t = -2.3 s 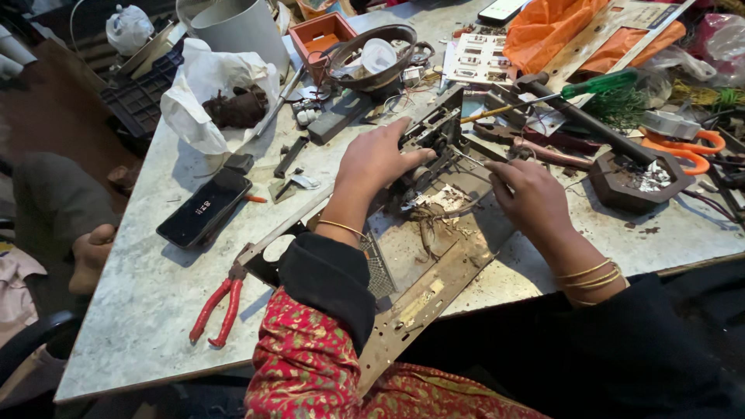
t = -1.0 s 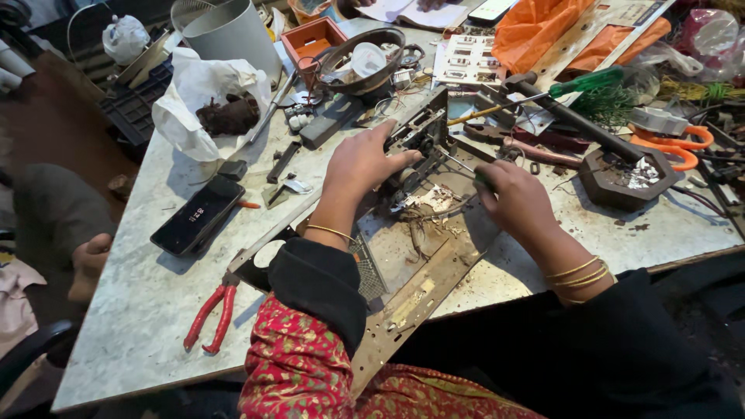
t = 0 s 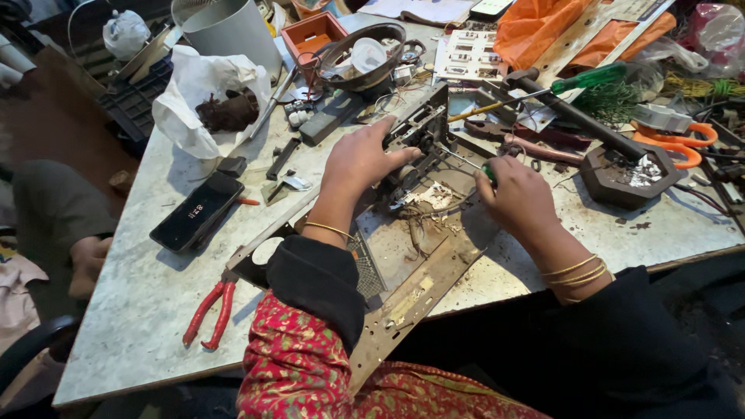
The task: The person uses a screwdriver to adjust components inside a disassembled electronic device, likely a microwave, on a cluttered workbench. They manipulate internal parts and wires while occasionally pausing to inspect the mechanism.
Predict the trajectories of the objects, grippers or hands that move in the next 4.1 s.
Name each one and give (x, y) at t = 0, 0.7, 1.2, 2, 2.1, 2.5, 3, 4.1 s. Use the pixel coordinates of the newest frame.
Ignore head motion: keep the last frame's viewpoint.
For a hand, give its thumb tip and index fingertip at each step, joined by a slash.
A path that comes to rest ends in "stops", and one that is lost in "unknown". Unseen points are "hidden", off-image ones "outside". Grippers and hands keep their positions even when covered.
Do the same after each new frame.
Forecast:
right hand: (477, 173)/(489, 172) (478, 174)/(478, 166) (479, 175)/(481, 166) (440, 143)/(451, 145) (434, 148)/(449, 150) (437, 154)/(445, 151) (437, 152)/(445, 148) (443, 152)/(451, 150)

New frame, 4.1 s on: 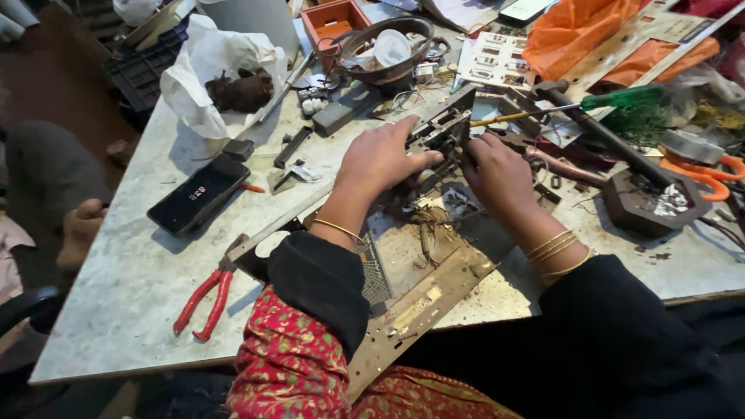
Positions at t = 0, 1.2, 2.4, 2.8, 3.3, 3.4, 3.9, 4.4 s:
metal device chassis with mechanism: (398, 228) (398, 226) (399, 226) (397, 225) (401, 223) (403, 225) (397, 244) (402, 232)
left hand: (439, 160)/(411, 120) (440, 159)/(412, 120) (440, 158)/(411, 123) (440, 159)/(411, 127) (434, 143)/(426, 124) (433, 144)/(426, 137) (443, 159)/(420, 133) (447, 155)/(419, 126)
right hand: (463, 156)/(472, 155) (463, 158)/(472, 154) (460, 158)/(471, 154) (460, 164)/(468, 154) (431, 163)/(440, 163) unknown

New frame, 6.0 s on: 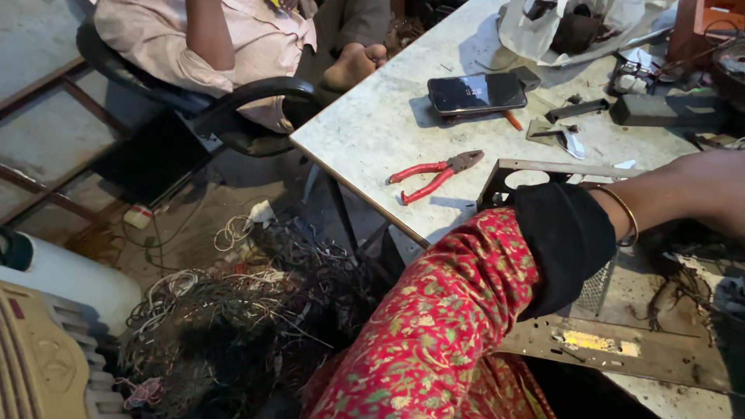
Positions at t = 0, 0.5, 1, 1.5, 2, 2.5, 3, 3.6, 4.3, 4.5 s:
metal device chassis with mechanism: (629, 265) (629, 262) (624, 264) (635, 255) (643, 261) stops
left hand: (731, 274)/outside (729, 274)/outside (732, 270)/outside outside outside outside outside outside outside outside

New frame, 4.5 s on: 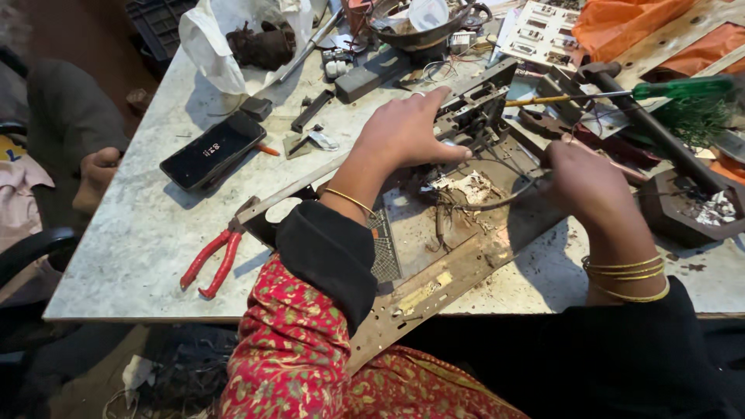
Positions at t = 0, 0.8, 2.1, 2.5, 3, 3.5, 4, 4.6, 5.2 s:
small green-handled screwdriver: (542, 173) (516, 147) (509, 151) (506, 148) (516, 143) (511, 147) (520, 144) stops
left hand: (463, 159)/(442, 88) (452, 144)/(420, 81) stops
right hand: (546, 184)/(556, 162) (525, 149)/(515, 140) (510, 152)/(505, 148) (512, 150)/(503, 149) (507, 157)/(510, 138) (517, 150)/(513, 141) (509, 150)/(528, 141) (512, 155)/(529, 139) (517, 152)/(526, 135)

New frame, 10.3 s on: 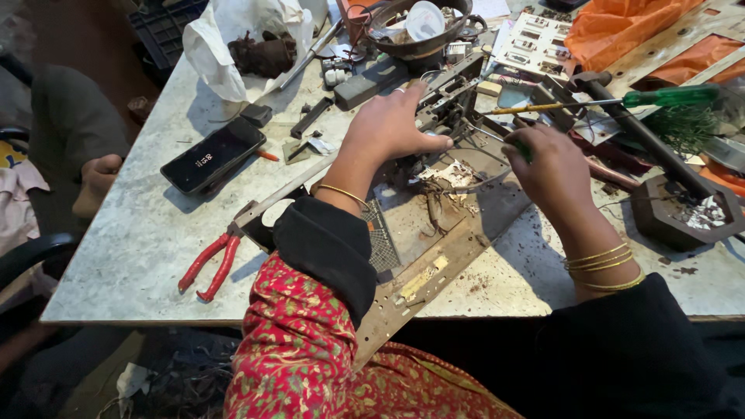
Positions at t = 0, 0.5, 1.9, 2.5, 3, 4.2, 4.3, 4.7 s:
left hand: (447, 148)/(417, 82) (446, 147)/(417, 80) (462, 163)/(431, 93) (463, 160)/(431, 94) (456, 156)/(427, 91) (453, 156)/(425, 88) (453, 156)/(426, 86) (458, 150)/(426, 86)
right hand: (507, 148)/(512, 142) (506, 149)/(509, 139) (485, 142)/(490, 138) (480, 139)/(490, 137) (477, 136)/(489, 127) (478, 136)/(490, 130) (477, 134)/(488, 134) (477, 127)/(486, 123)

